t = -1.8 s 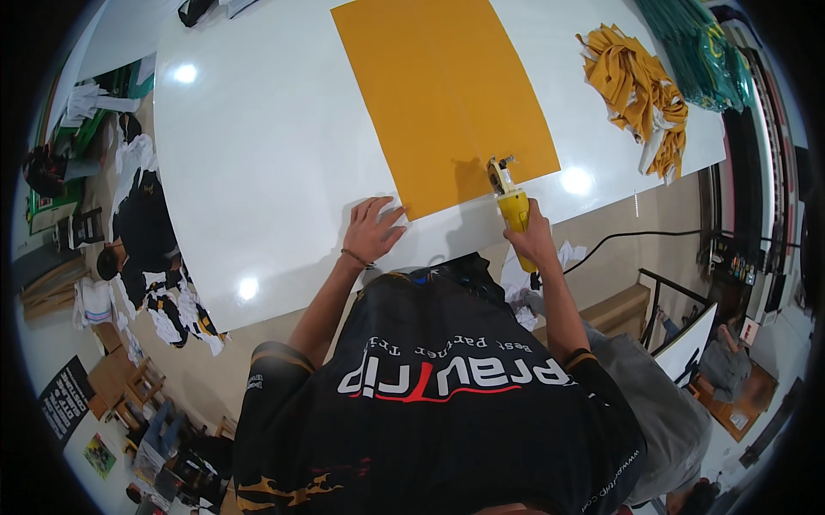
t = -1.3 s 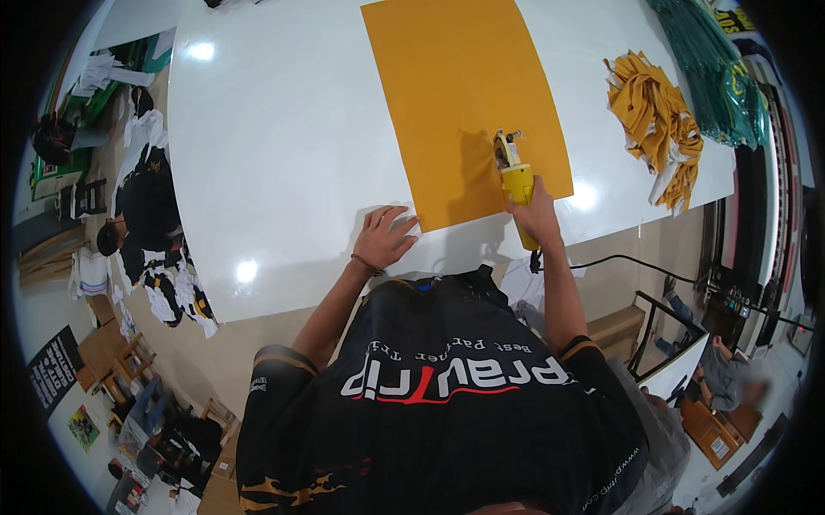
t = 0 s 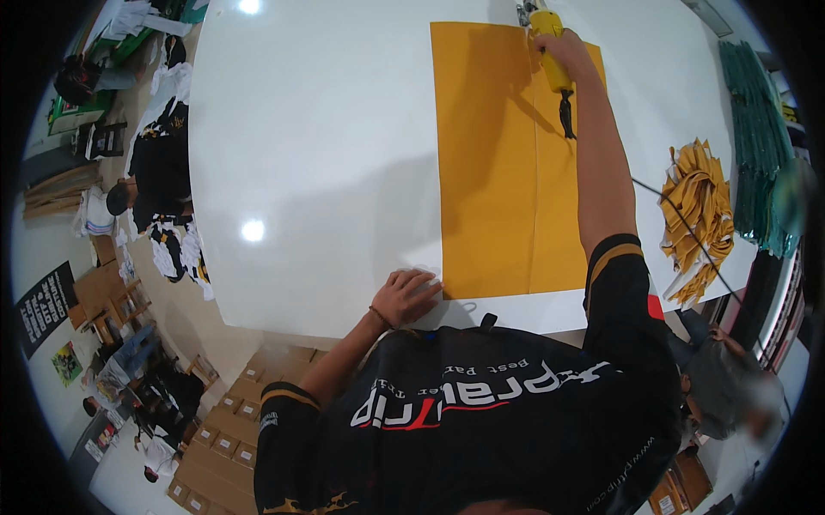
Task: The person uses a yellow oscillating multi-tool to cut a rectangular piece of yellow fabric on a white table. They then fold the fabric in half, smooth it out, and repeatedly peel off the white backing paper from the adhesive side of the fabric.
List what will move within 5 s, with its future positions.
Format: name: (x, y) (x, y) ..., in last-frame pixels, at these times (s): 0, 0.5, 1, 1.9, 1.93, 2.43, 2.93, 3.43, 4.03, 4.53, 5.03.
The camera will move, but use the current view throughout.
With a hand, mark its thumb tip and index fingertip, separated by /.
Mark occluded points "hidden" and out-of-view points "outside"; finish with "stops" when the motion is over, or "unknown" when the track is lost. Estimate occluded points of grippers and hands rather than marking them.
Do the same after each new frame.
yellow electric fabric cutter: (548, 35) (616, 164) (645, 276) (611, 280) (611, 278) (606, 191) (639, 92) (638, 31) (650, 35) stops
wide yellow fabric sheet: (516, 165) (516, 165) (534, 150) (683, 194) (683, 194) (683, 194) (683, 194) hidden hidden hidden hidden
pile of yellow and white fabric pieces: (696, 216) (696, 216) (696, 216) (696, 216) (696, 216) (696, 216) (696, 216) (696, 216) (696, 216) (674, 201) (649, 190)
left hand: (431, 302)/(441, 285) (449, 256)/(439, 226) (554, 214)/(551, 184) (564, 173)/(566, 158) (529, 172)/(529, 157) (367, 261)/(363, 259) (494, 227)/(485, 210) (486, 240)/(472, 223) (478, 227)/(462, 218) (462, 223)/(450, 216) (471, 214)/(461, 212)
right hand: (539, 48)/(550, 50) (609, 169)/(606, 157) (634, 282)/(635, 267) (602, 294)/(606, 269) (601, 291)/(605, 267) (606, 205)/(603, 186) (639, 94)/(635, 96) (639, 33)/(639, 30) (656, 151)/(657, 140) (702, 226)/(710, 228) (672, 215)/(677, 221)

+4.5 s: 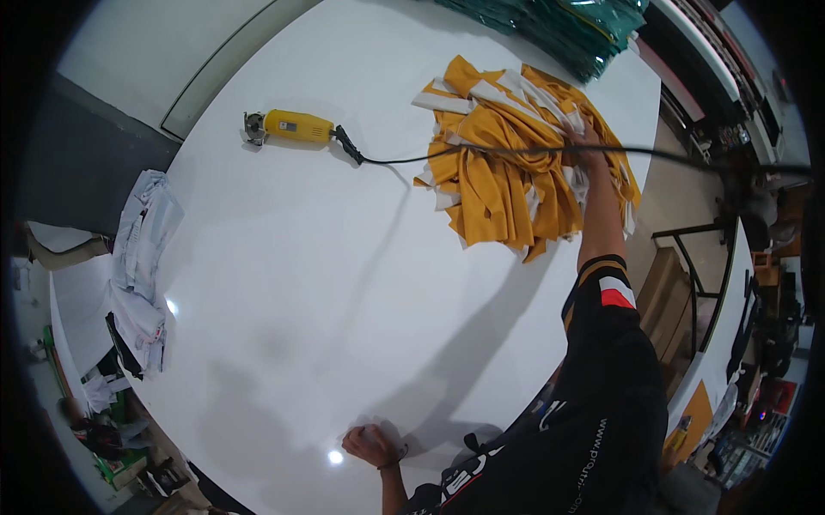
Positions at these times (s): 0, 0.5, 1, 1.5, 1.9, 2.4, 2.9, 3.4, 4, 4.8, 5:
pile of yellow and white fabric pieces: (518, 154) (481, 213) (465, 286) stops
yellow fabric strip with white back: hidden (597, 123) (591, 137) (558, 163) (572, 242) (608, 415) outside (258, 501) (266, 448) (295, 438) (347, 435)
left hand: (373, 428)/(363, 431) (366, 424)/(361, 427) (362, 422)/(358, 427) (364, 415)/(359, 420) (368, 411)/(362, 412) (383, 470)/(361, 449) (300, 506)/(291, 499) outside (322, 496)/(312, 492) (333, 498)/(318, 500) (335, 498)/(320, 498)
right hand: (561, 135)/(571, 118) (511, 208)/(528, 190) (576, 196)/(591, 181) (538, 228)/(549, 214) (525, 241)/(523, 233) (659, 502)/(662, 431) outside (366, 489)/(351, 483) (366, 419)/(357, 411) (338, 425)/(322, 401) (417, 431)/(413, 409)

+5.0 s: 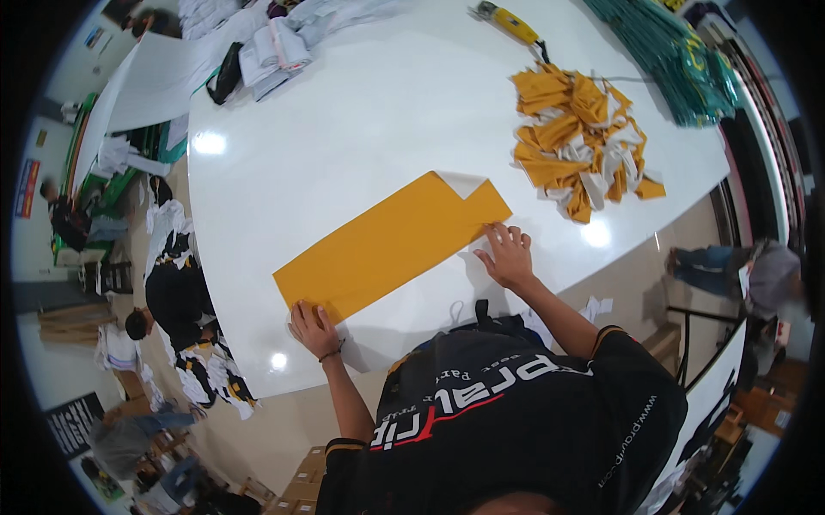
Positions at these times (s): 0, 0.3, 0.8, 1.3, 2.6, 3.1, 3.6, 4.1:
yellow fabric strip with white back: (389, 246) (404, 254) (399, 240) (401, 262) stops
yellow fabric strip with white back: hidden hidden hidden (548, 162) (537, 118) (308, 159) (221, 148) (343, 195)
left hand: (320, 309)/(302, 302) (324, 300)/(298, 288) (324, 282)/(292, 270) (305, 285)/(279, 277) (381, 109)/(339, 17) (178, 46)/(189, 33) unknown
right hand: (477, 251)/(488, 227) (476, 246)/(480, 225) (468, 215)/(479, 184) (533, 178)/(543, 165) (513, 10)/outside (290, 99)/(281, 68) (421, 95)/(420, 82) (552, 156)/(530, 136)

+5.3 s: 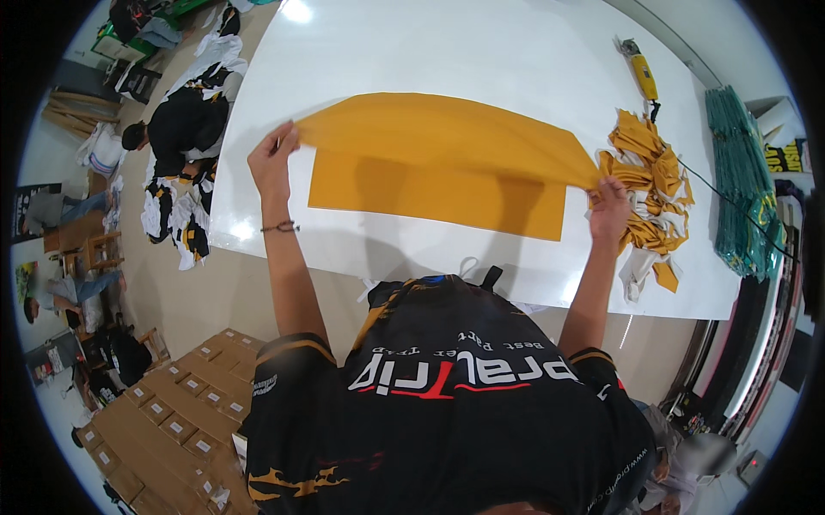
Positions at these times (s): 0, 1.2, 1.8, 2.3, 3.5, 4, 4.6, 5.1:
yellow fabric strip with white back: (445, 131) (474, 133) (456, 179) (443, 178) (429, 177) stops
left hand: (294, 130)/(291, 124) (284, 129)/(282, 121) (309, 182)/(306, 174) (312, 188)/(310, 179) (328, 162)/(332, 138) (328, 147)/(319, 136) (324, 155)/(313, 136) (314, 190)/(298, 170)
right hand: (602, 181)/(608, 177) (597, 165)/(601, 159) (560, 211)/(567, 205) (558, 222)/(570, 209) stops

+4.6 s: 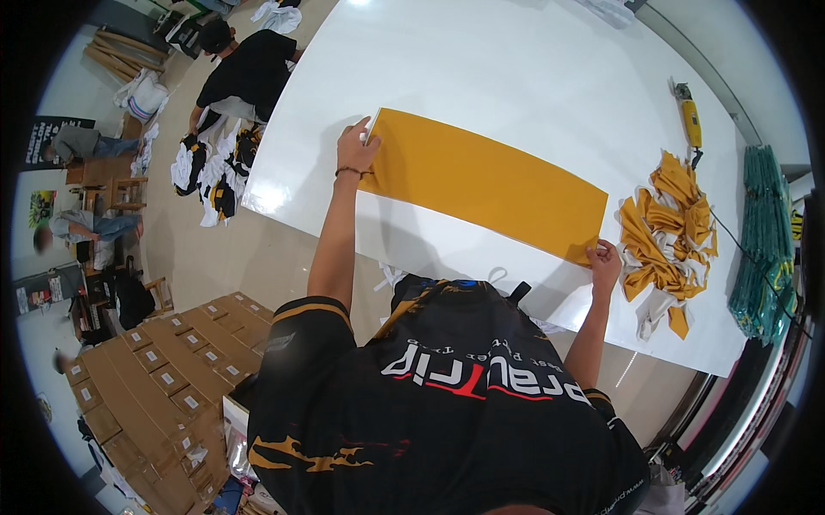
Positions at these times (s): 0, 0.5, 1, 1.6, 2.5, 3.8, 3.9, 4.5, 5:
yellow fabric strip with white back: (486, 180) (481, 182) (511, 205) (511, 205) (511, 205) (511, 205) (511, 205) hidden hidden
yellow fabric strip with white back: hidden hidden (641, 239) (668, 235) (654, 152) (500, 168) (497, 171) (487, 185) (484, 184)
left hand: (376, 140)/(367, 119) (359, 172)/(347, 149) (345, 169)/(338, 150) (362, 155)/(359, 141) (669, 68)/(704, 69) (350, 161)/(364, 143) (352, 165)/(365, 147) (355, 168)/(350, 156) (354, 166)/(350, 158)
right hand: (590, 249)/(598, 241) (590, 254)/(599, 243) (607, 253)/(613, 250) (677, 249)/(680, 245) (713, 134)/(711, 115) (595, 245)/(598, 237) (593, 247)/(596, 238) (577, 262)/(581, 258) (578, 263)/(582, 259)

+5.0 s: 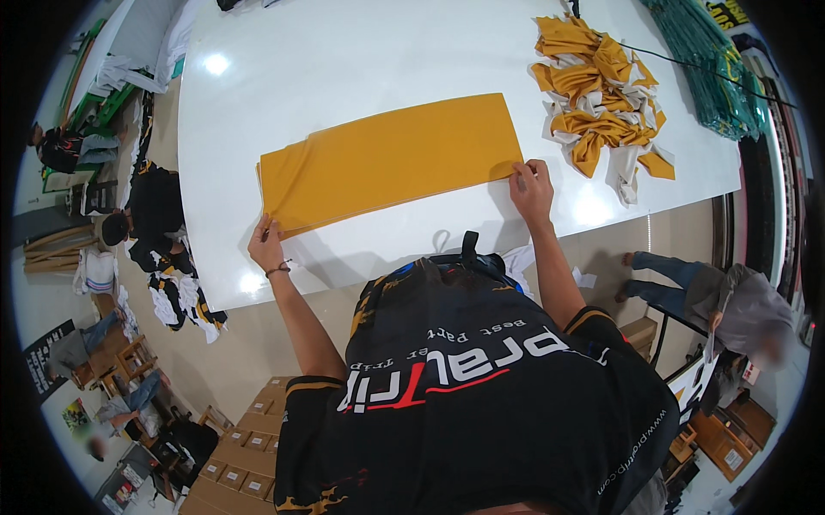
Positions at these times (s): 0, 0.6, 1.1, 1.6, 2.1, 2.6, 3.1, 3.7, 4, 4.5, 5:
yellow fabric strip with white back: hidden hidden hidden hidden hidden hidden (596, 131) (583, 121) (654, 77) (475, 114) (379, 227)
left hand: (273, 221)/(267, 216) (272, 222)/(267, 218) (267, 200)/(261, 197) (268, 200)/(268, 195) (279, 220)/(262, 204) (276, 221)/(260, 205) (315, 196)/(273, 169) (298, 176)/(273, 158) (335, 106)/(321, 86) (475, 72)/(457, 69) (264, 240)/(258, 241)
right hand: (517, 174)/(518, 167) (524, 176)/(524, 169) (489, 151)/(496, 129) (483, 146)/(491, 121) (487, 145)/(494, 119) (485, 145)/(495, 118) (472, 151)/(490, 120) (604, 112)/(608, 107) (673, 55)/(671, 50) (498, 77)/(494, 64) (521, 221)/(516, 211)

